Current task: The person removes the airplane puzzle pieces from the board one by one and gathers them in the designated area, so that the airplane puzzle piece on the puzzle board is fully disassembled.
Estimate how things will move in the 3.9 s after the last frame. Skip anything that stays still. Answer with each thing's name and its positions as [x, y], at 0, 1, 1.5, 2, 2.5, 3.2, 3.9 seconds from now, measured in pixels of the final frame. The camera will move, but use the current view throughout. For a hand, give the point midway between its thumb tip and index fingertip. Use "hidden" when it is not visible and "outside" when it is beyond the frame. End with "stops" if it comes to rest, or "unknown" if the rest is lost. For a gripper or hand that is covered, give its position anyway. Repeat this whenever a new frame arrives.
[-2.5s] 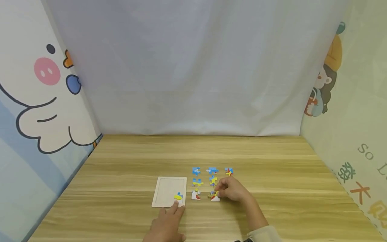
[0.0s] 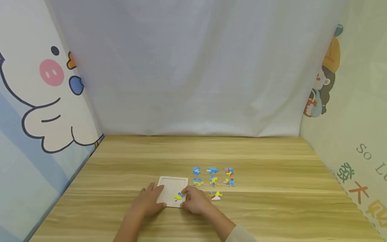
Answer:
yellow, blue and white puzzle piece: [178, 198] [178, 198] [177, 198] [179, 195] [192, 198] [208, 194] [226, 193]
right hand: [180, 195] [179, 194] [179, 191] [180, 189] [193, 190] [209, 188] [226, 187]

